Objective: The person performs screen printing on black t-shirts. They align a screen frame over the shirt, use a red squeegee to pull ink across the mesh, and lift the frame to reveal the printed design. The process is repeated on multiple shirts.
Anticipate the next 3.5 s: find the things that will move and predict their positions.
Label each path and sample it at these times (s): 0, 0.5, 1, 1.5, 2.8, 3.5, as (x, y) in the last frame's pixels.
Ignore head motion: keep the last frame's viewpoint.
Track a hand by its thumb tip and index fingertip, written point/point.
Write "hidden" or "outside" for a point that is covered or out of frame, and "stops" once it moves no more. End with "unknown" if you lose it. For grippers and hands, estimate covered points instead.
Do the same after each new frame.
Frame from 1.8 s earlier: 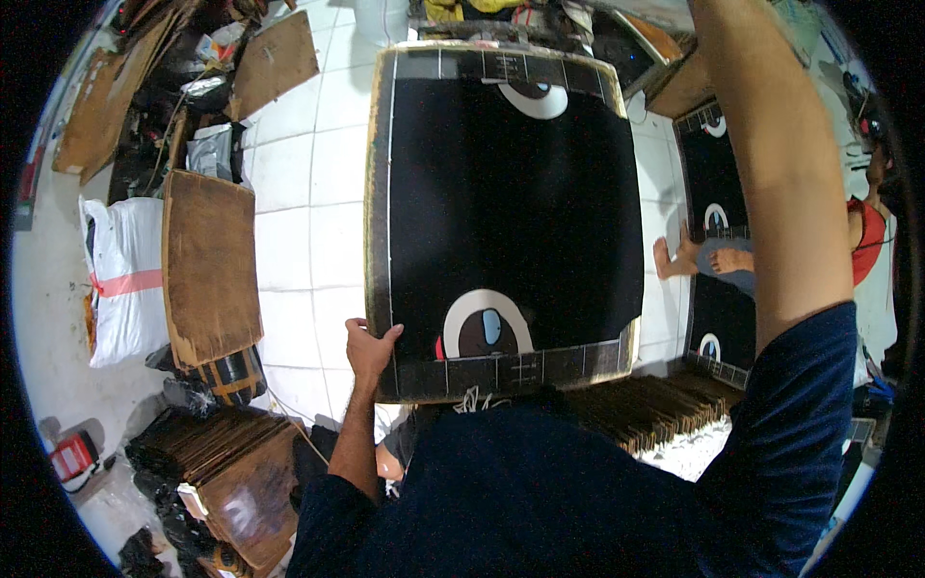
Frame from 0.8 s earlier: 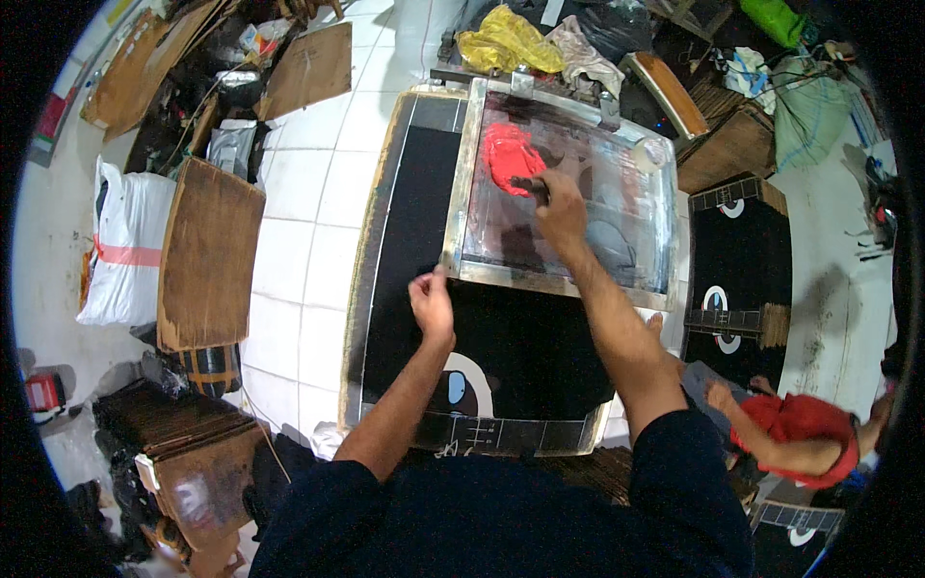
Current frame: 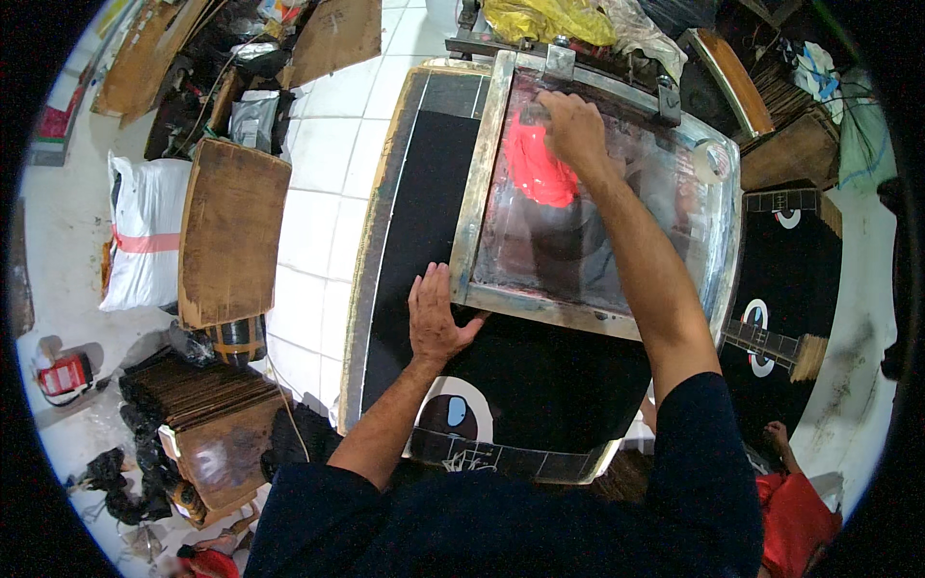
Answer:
hinged screen printing frame: (596, 199) (595, 199) (587, 196) (587, 200) (673, 54) (680, 39)
small red-inked squeegee: (536, 114) (552, 174) (554, 159) (555, 194) hidden hidden
board with black printed shirt: hidden hidden hidden hidden (400, 278) (376, 271)
left hand: (482, 314)/(445, 267) (487, 302)/(448, 253) (491, 306)/(458, 264) (488, 306)/(464, 264) (392, 379)/(390, 373) (336, 381)/(334, 378)
right hand: (549, 123)/(538, 104) (570, 179)/(560, 164) (562, 165)/(555, 141) (572, 209)/(560, 182) unknown

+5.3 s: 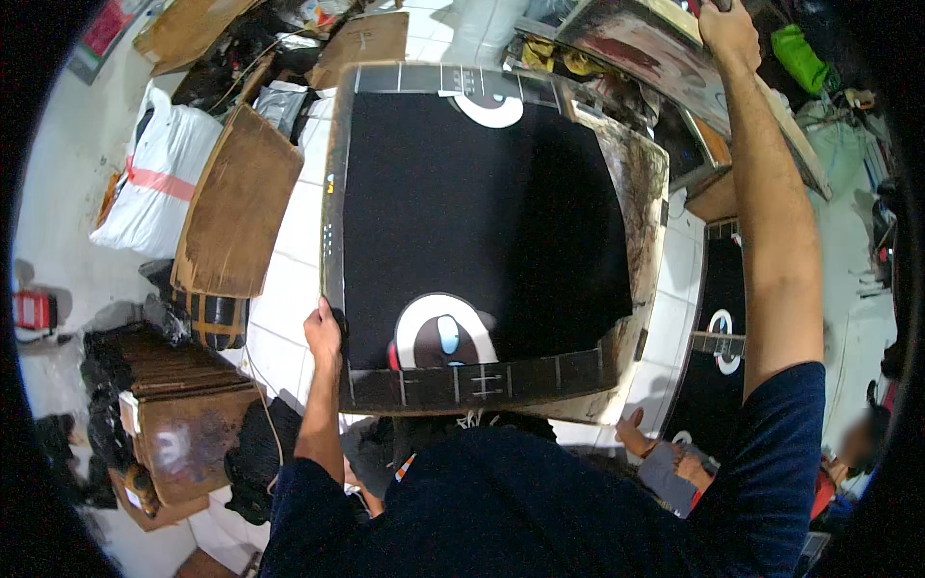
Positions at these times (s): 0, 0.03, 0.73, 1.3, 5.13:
hinged screen printing frame: (679, 72) (674, 67) (697, 89) (708, 96) hidden
board with black printed shirt: (477, 238) (478, 237) (530, 268) (527, 272) (516, 262)
left hand: (322, 299)/(333, 319) (323, 301)/(335, 322) (404, 306)/(387, 307) (405, 307)/(378, 284) (656, 243)/(660, 215)

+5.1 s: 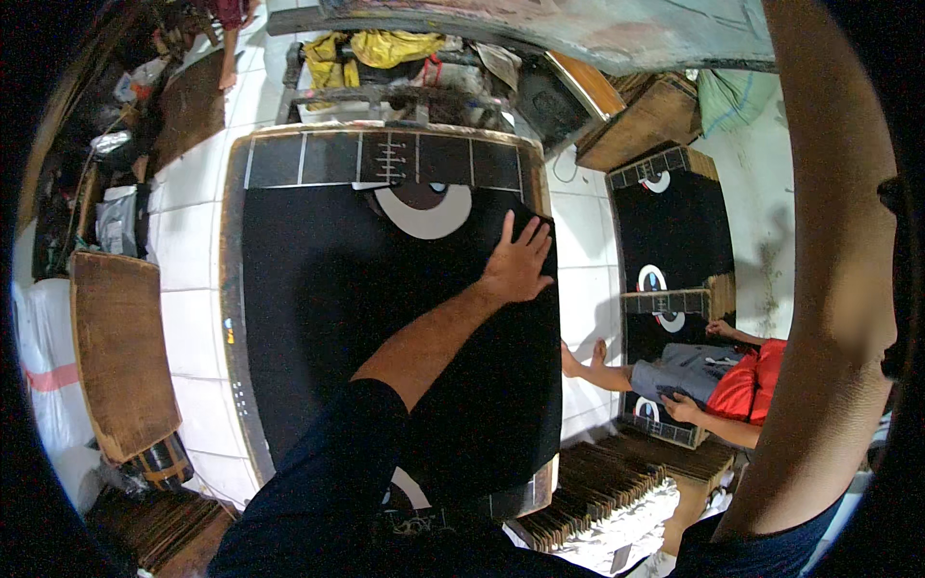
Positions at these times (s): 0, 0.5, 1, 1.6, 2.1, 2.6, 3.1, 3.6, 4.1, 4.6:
hinged screen printing frame: hidden hidden hidden (455, 246) (442, 232) (440, 231) (434, 240) (429, 241) (435, 243) (461, 271)
small red-inked squeegee: hidden hidden hidden (412, 272) (372, 179) (370, 167) (400, 208) (387, 172) (405, 240) (454, 275)
left hand: (548, 275)/(546, 234) (548, 385)/(565, 351) (543, 408)/(553, 376) (317, 363)/(332, 351) (379, 379)/(314, 342) (379, 381)/(315, 343) (382, 373)/(312, 337) (379, 376)/(314, 343) (380, 374)/(313, 342) (374, 358)/(266, 310)

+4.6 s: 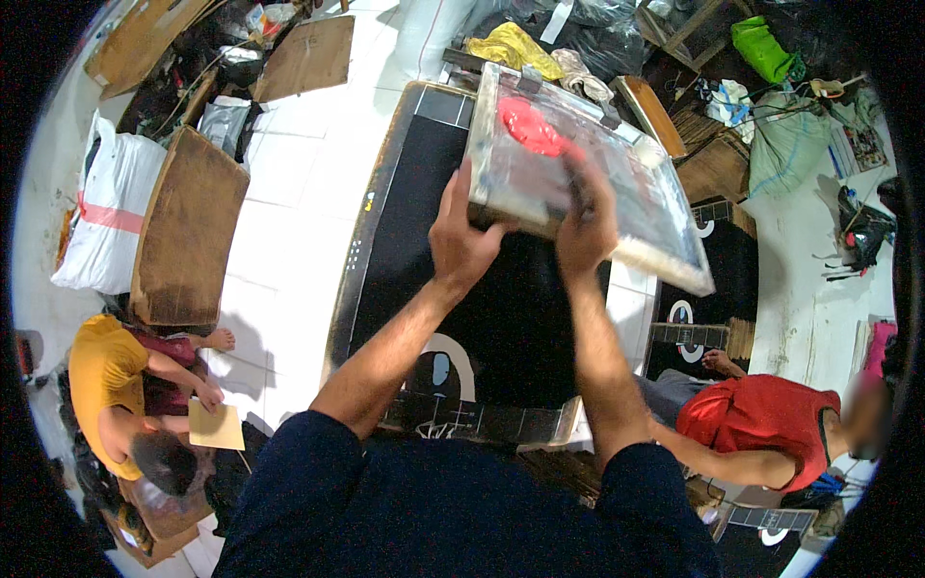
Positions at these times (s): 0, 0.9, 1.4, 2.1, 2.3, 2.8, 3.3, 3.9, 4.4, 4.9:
hinged screen printing frame: (581, 171) (617, 76) (627, 71) (619, 72) (613, 72) (603, 65) (639, 80) (678, 120) (659, 99) (639, 77)
small red-inked squeegee: (574, 176) (686, 18) (697, 7) outside outside outside hidden hidden hidden hidden
board with black printed shirt: hidden (370, 273) (366, 285) (336, 273) (422, 304) (416, 267) (436, 251) (475, 287) (478, 281) (481, 266)
left hand: (507, 221)/(466, 158) (353, 370)/(348, 359) (329, 401)/(326, 394) (287, 310)/(279, 307) (510, 411)/(523, 399) (344, 345)/(314, 342) (283, 344)/(296, 364) (344, 352)/(325, 350) (348, 341)/(314, 332) (355, 334)/(323, 331)
right hand: (579, 190)/(588, 169) (678, 13)/(696, 15) (685, 4)/(706, 8) outside outside outside (665, 3)/(677, 3) outside/(688, 3) outside outside

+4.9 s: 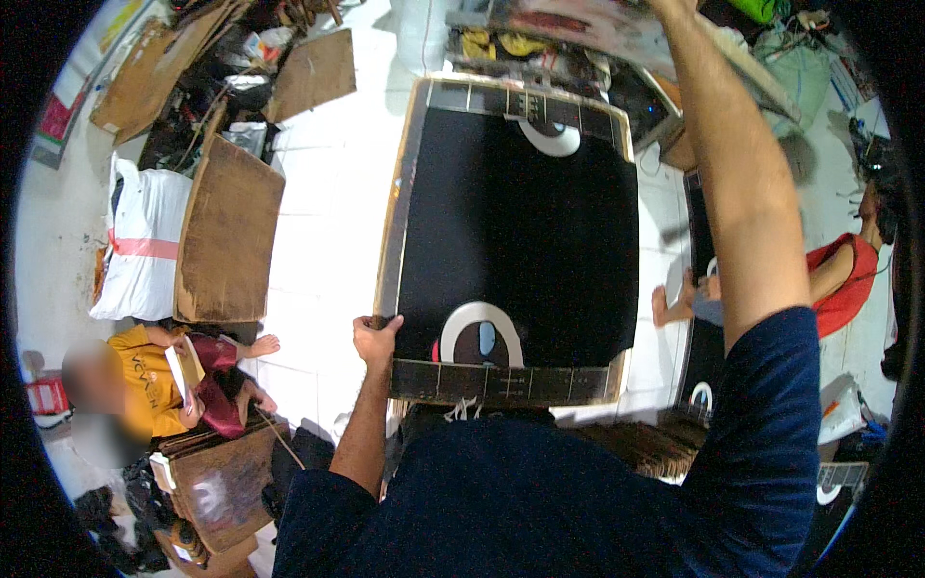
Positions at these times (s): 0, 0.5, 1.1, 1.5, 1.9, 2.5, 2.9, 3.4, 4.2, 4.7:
hinged screen printing frame: (622, 32) (600, 131) (563, 155) (559, 152) (559, 151) (555, 154) (556, 152) (565, 153) (592, 41) (594, 41)
small red-inked squeegee: hidden (579, 134) (514, 107) (520, 124) (531, 149) (532, 143) (521, 118) (552, 177) outside outside
board with black printed shirt: (513, 238) (496, 249) stops
left hand: (400, 318)/(368, 320) (457, 158)/(483, 160) (499, 252)/(464, 209) (503, 252)/(463, 211) (503, 247)/(465, 204) (505, 245)/(472, 205) (501, 248)/(470, 205) (505, 236)/(474, 195) (399, 358)/(399, 365) (399, 375)/(390, 365)
right hand: outside (585, 135)/(589, 123) (525, 114)/(516, 99) (531, 127)/(520, 113) (544, 152)/(537, 139) (541, 146)/(535, 131) (533, 130)/(525, 110) (563, 184)/(557, 159) outside outside

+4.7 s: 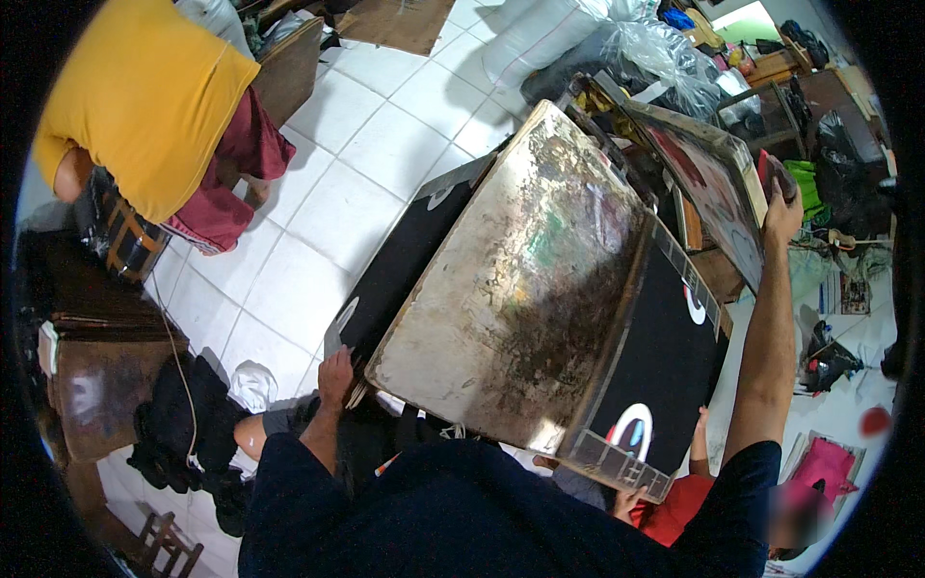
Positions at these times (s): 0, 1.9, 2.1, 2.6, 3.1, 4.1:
hinged screen printing frame: (701, 181) (714, 218) (719, 215) (734, 206) (729, 207) (740, 226)
small red-inked squeegee: (775, 176) (746, 162) (749, 162) hidden hidden hidden
board with black printed shirt: (405, 260) (545, 318) (528, 290) (504, 266) (543, 312) (533, 307)
left hand: (348, 360)/(343, 346) (580, 445)/(595, 431) (567, 431)/(580, 418) (331, 274)/(326, 289) (385, 299)/(380, 327) (399, 320)/(370, 312)
right hand: (776, 177)/(785, 177) (745, 169)/(751, 158) (747, 172)/(754, 159) (773, 169)/(778, 168) (770, 164)/(776, 164) (786, 153)/(794, 155)

